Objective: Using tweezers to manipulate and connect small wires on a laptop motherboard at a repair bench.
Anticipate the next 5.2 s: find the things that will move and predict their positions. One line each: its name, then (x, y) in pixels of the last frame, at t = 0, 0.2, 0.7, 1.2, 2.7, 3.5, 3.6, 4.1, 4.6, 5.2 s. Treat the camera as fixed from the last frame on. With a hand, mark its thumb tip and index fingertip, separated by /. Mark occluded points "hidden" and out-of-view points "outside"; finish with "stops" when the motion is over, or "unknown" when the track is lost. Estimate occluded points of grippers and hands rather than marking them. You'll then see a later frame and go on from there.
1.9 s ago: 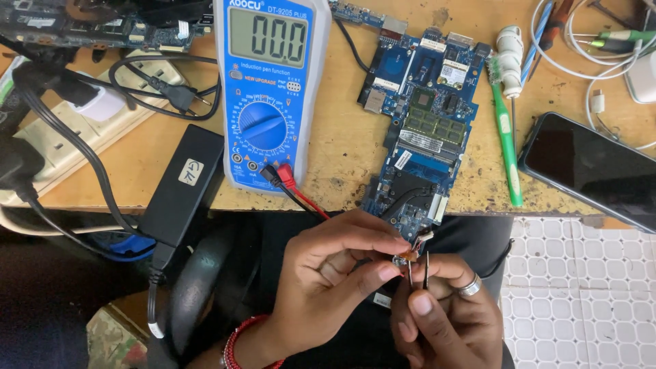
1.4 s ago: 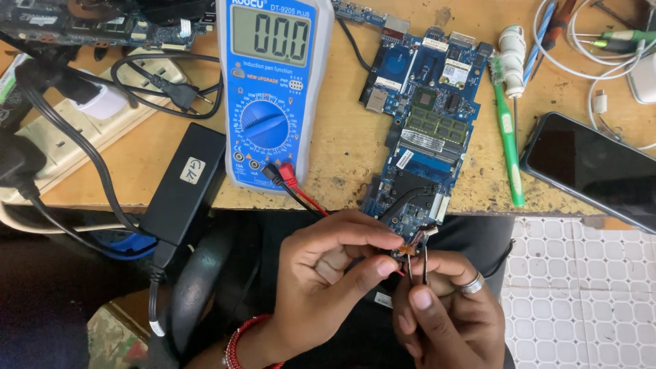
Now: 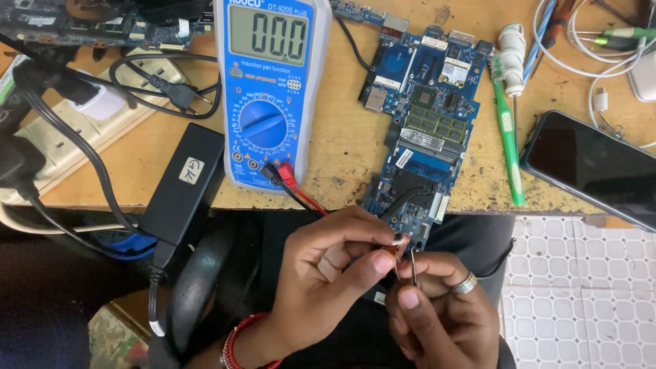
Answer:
small power jack with wires and orange tape: (394, 249) (380, 248) (356, 230) (386, 261) (405, 267) (405, 266) (405, 267) (410, 275) (404, 267) (403, 266)
black metal tweezers: (408, 284) (396, 286) (405, 294) (439, 291) (451, 275) (449, 273) (455, 274) (461, 286) (458, 286) (454, 282)
left hand: (387, 256)/(394, 242) (379, 242)/(384, 243) (355, 228)/(370, 235) (373, 249)/(381, 248) (398, 266)/(391, 264) (399, 265)/(392, 265) (398, 267)/(394, 265) (405, 276)/(404, 272) (401, 269)/(395, 265) (395, 264)/(386, 255)
right hand: (404, 290)/(400, 272) (390, 290)/(390, 274) (399, 303)/(411, 283) (385, 272)/(407, 258) (417, 277)/(415, 256) (425, 277)/(413, 254) (423, 277)/(418, 254) (415, 282)/(422, 265) (414, 277)/(421, 255) (416, 274)/(420, 257)

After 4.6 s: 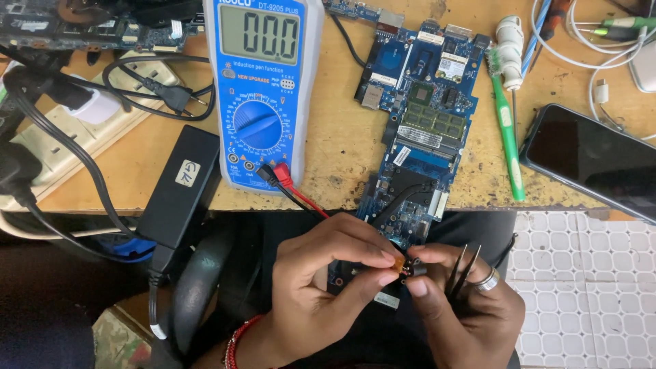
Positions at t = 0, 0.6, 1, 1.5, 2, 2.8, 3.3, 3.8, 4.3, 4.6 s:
small power jack with wires and orange tape: (401, 264) (400, 263) (397, 263) (396, 269) (421, 254) (437, 274) (435, 273) (436, 270) (429, 278) (425, 279)
black metal tweezers: (456, 282) (452, 279) (448, 275) (449, 280) (475, 275) (466, 266) (465, 263) (492, 283) (486, 301) (481, 284)
left hand: (396, 266)/(390, 263) (390, 262)/(381, 252) (385, 263)/(373, 251) (387, 264)/(374, 248) (410, 285)/(398, 215) (452, 292)/(431, 261) (433, 282)/(429, 262) (415, 272)/(421, 265) (421, 278)/(415, 274) (414, 273)/(410, 272)
right hand: (412, 273)/(418, 252) (414, 271)/(418, 253) (410, 275)/(413, 260) (407, 280)/(415, 266) (448, 271)/(444, 252) (454, 269)/(425, 256) (453, 266)/(425, 257) (459, 280)/(452, 262) (445, 290)/(446, 275) (444, 287)/(435, 269)

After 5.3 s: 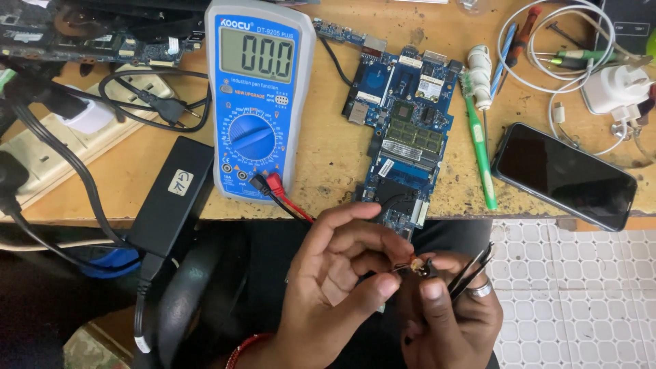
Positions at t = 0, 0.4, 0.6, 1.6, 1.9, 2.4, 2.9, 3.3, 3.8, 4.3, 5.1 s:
small power jack with wires and orange tape: (415, 265) (423, 260) (421, 263) (386, 273) (383, 276) (386, 283) (386, 289) (382, 290) (387, 291) stops
black metal tweezers: (460, 281) (468, 285) (466, 290) (436, 300) (434, 302) (433, 309) (427, 310) (424, 304) (458, 287) (429, 302) (424, 302)
left hand: (393, 286)/(379, 213) (423, 284)/(422, 265) (419, 278)/(425, 259) (375, 277)/(394, 256) (378, 281)/(398, 262) (381, 288)/(391, 274) (379, 295)/(386, 280) (381, 299)/(382, 286) (389, 302)/(393, 286) (389, 302)/(391, 287) (390, 305)/(389, 292)
right hand: (434, 282)/(434, 266) (438, 277)/(440, 262) (430, 276)/(430, 267) (425, 285)/(414, 280) (422, 289)/(413, 288) (409, 297)/(408, 293) (399, 300)/(401, 292) (397, 310)/(407, 286) (438, 281)/(446, 274) (425, 292)/(424, 297) (406, 295)/(408, 290)

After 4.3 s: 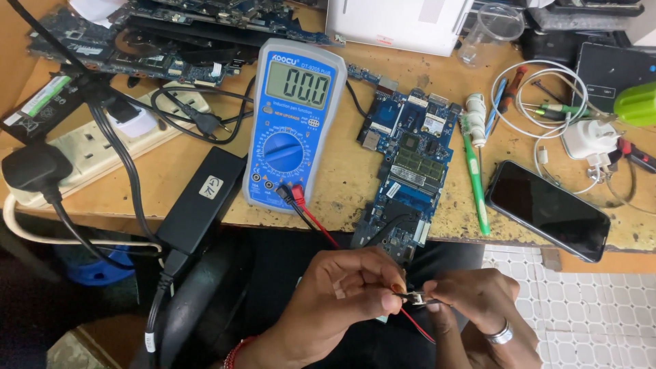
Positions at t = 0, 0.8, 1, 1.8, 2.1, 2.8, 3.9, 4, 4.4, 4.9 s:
small power jack with wires and orange tape: (401, 294) (400, 295) (401, 295) (396, 287) (402, 283) (404, 266) (413, 270) (412, 271) (406, 278) (410, 270)
black metal tweezers: (436, 300) (430, 301) (430, 302) (472, 268) (458, 276) (473, 294) stops
left hand: (400, 299)/(401, 288) (401, 303)/(399, 292) (404, 304)/(402, 293) (400, 293)/(401, 281) (401, 287)/(396, 276) (405, 280)/(413, 279) (411, 275)/(414, 273) (411, 275)/(417, 266) (404, 273)/(407, 272) (406, 270)/(411, 269)
right hand: (432, 291)/(431, 296) (414, 294)/(416, 290) (412, 298)/(418, 287) (463, 277)/(470, 266) (429, 284)/(432, 265) (414, 274)/(413, 267) (417, 274)/(415, 268) (417, 271)/(416, 269) (418, 276)/(411, 274) (417, 269)/(414, 270)

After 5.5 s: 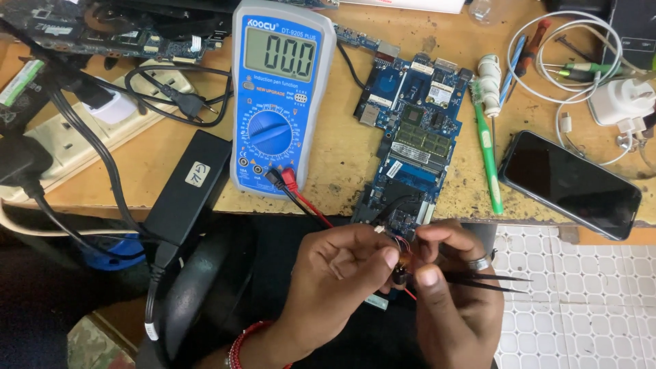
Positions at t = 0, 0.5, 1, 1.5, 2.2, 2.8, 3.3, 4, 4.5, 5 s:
small power jack with wires and orange tape: (403, 256) (391, 248) (398, 247) (395, 249) (393, 253) (386, 269) (383, 273) (392, 276) (392, 266) (398, 275)
black metal tweezers: (477, 281) (437, 281) (433, 280) (431, 278) (423, 274) (429, 274) (445, 284) (423, 285) stops
left hand: (395, 254)/(400, 250) (387, 242)/(378, 257) (390, 246)/(393, 254) (391, 251)/(390, 256) (385, 253)/(396, 244) (386, 256)/(400, 262) (386, 260)/(396, 267) (388, 265)/(400, 267) (386, 277)/(396, 259) (390, 277)/(402, 268)
right hand: (429, 271)/(429, 230) (423, 275)/(422, 257) (424, 264)/(417, 264) (421, 267)/(414, 269) (410, 274)/(411, 270) (430, 266)/(419, 265) (446, 284)/(419, 268) (419, 277)/(413, 274) (414, 278)/(410, 273) (403, 291)/(403, 278)

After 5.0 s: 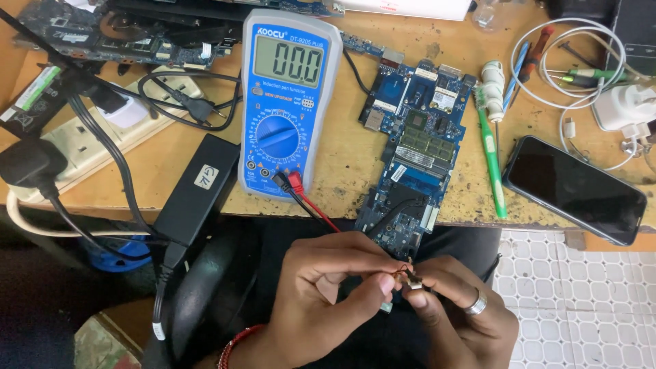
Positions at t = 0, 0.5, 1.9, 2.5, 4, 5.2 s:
small power jack with wires and orange tape: (403, 276) (403, 286) (406, 278) (408, 270) (411, 277) (417, 278)
black metal tweezers: (427, 288) (427, 291) (432, 281) (432, 282) (437, 294) (484, 298)
left hand: (395, 277)/(407, 268) (396, 280)/(410, 278) (403, 269)/(412, 266) (396, 264)/(407, 259) (410, 281)/(409, 268) (422, 279)/(415, 270)
right hand: (408, 291)/(408, 279) (411, 290)/(400, 283) (416, 285)/(407, 274) (414, 286)/(414, 272) (423, 283)/(423, 278) (433, 282)/(434, 268)

